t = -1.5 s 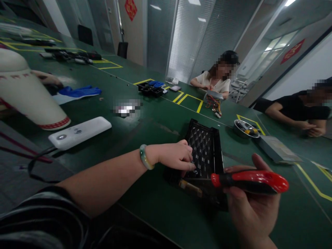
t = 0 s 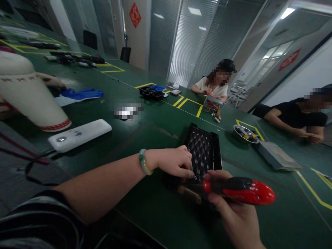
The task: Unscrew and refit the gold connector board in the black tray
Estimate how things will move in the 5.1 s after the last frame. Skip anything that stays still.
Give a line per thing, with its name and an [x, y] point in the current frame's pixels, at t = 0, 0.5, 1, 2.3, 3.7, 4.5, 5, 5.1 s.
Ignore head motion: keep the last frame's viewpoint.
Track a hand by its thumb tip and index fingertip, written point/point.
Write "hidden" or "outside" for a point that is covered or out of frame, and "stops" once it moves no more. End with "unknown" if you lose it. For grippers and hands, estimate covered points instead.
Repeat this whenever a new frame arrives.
red and black screwdriver: [228, 188] [227, 180] [258, 174] [249, 169] [252, 169] [256, 172] [251, 174] [250, 174]
left hand: [193, 178]/[182, 179] [194, 178]/[180, 178] [196, 169]/[185, 179] [199, 172]/[199, 169] [201, 174]/[202, 167] [203, 177]/[206, 175] [198, 190]/[205, 190] [198, 190]/[204, 192]
right hand: [209, 192]/[211, 176] [215, 186]/[214, 171] [242, 169]/[247, 168] [246, 163]/[246, 165] [249, 164]/[250, 165] [256, 166]/[255, 169] [252, 167]/[251, 169] [252, 168]/[250, 169]

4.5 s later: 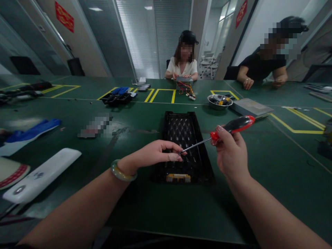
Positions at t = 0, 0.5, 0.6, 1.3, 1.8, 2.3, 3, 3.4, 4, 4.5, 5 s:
red and black screwdriver: [220, 133] [216, 137] [215, 137] [232, 136] [223, 143] [220, 143] [220, 143] [223, 141] [223, 141] [223, 140] [223, 138]
left hand: [179, 158]/[184, 155] [176, 172]/[184, 169] [176, 173]/[183, 171] [190, 177]/[191, 173] [191, 176]/[191, 170] [190, 177]/[191, 171] [186, 171]/[190, 170] [185, 171]/[189, 170] [186, 173]/[191, 170] [188, 172]/[189, 173] [188, 174]/[187, 172]
right hand: [218, 127]/[220, 130] [215, 130]/[216, 132] [214, 130]/[215, 132] [220, 136]/[224, 136] [207, 150]/[214, 147] [207, 151]/[212, 149] [206, 150]/[212, 148] [207, 148]/[212, 145] [208, 146]/[213, 143] stops

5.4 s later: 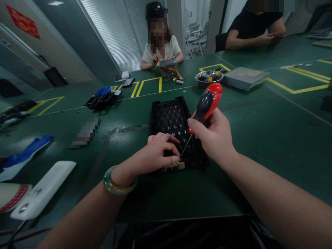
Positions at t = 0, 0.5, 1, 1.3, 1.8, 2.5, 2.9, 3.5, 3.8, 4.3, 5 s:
red and black screwdriver: [201, 115] [200, 115] [195, 117] [197, 116] [198, 126] [189, 122] [185, 122] [183, 123] [182, 124] [186, 121] [187, 118]
left hand: [178, 159]/[178, 159] [179, 159]/[179, 158] [180, 159]/[179, 158] [180, 158]/[180, 156] [177, 158]/[182, 157] [175, 158]/[180, 159] [175, 158]/[179, 159] [175, 158]/[179, 159] [175, 159]/[178, 159] [175, 159]/[178, 159] [162, 138]/[168, 135]
right hand: [189, 122]/[194, 119] [189, 123]/[193, 120] [187, 126]/[192, 124] [187, 125]/[192, 122] [181, 140]/[186, 135] [176, 139]/[178, 126] [176, 142]/[177, 120] [175, 138]/[176, 115] [174, 140]/[176, 115] [182, 130]/[186, 98] [179, 125]/[186, 105]

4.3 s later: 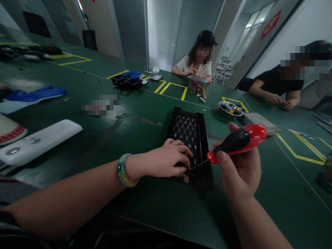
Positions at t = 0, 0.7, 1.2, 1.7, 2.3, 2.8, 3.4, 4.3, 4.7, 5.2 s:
red and black screwdriver: [228, 147] [219, 141] [224, 139] [228, 141] [245, 140] [231, 141] [242, 146] [232, 152] [236, 152] [222, 149]
left hand: [186, 170]/[188, 172] [181, 145]/[186, 145] [179, 147]/[184, 147] [187, 161]/[187, 158] [191, 164]/[191, 163] [195, 174]/[192, 173] [196, 174]/[194, 173] [192, 178]/[195, 176] [194, 181]/[193, 175] [194, 183]/[193, 173]
right hand: [219, 152]/[238, 129] [211, 145]/[224, 131] [223, 138]/[231, 129] [234, 135]/[236, 132] [246, 138]/[254, 137] [229, 145]/[245, 137] [239, 150]/[262, 142] [224, 159]/[240, 134] [214, 158]/[239, 132] [220, 154]/[230, 132]

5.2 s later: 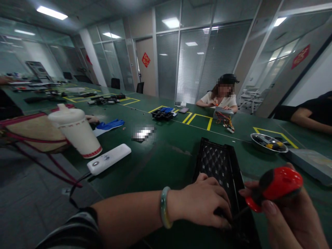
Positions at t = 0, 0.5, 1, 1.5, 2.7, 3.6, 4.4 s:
red and black screwdriver: [264, 194] [267, 195] [271, 198] [295, 214] [235, 186] [227, 182] [227, 182]
black plastic tray: [219, 187] [219, 187] [219, 187] [219, 187] [219, 187] [213, 181] [249, 189]
left hand: [233, 232]/[230, 219] [232, 232]/[229, 220] [232, 231]/[230, 221] [232, 231]/[230, 223] [224, 183]/[223, 189] [196, 155]/[196, 148] [198, 156]/[194, 149]
right hand: [263, 200]/[271, 176] [263, 203]/[275, 176] [262, 201]/[279, 181] [300, 215]/[305, 193] [241, 190]/[226, 176] [240, 180]/[242, 178] [281, 202]/[283, 203]

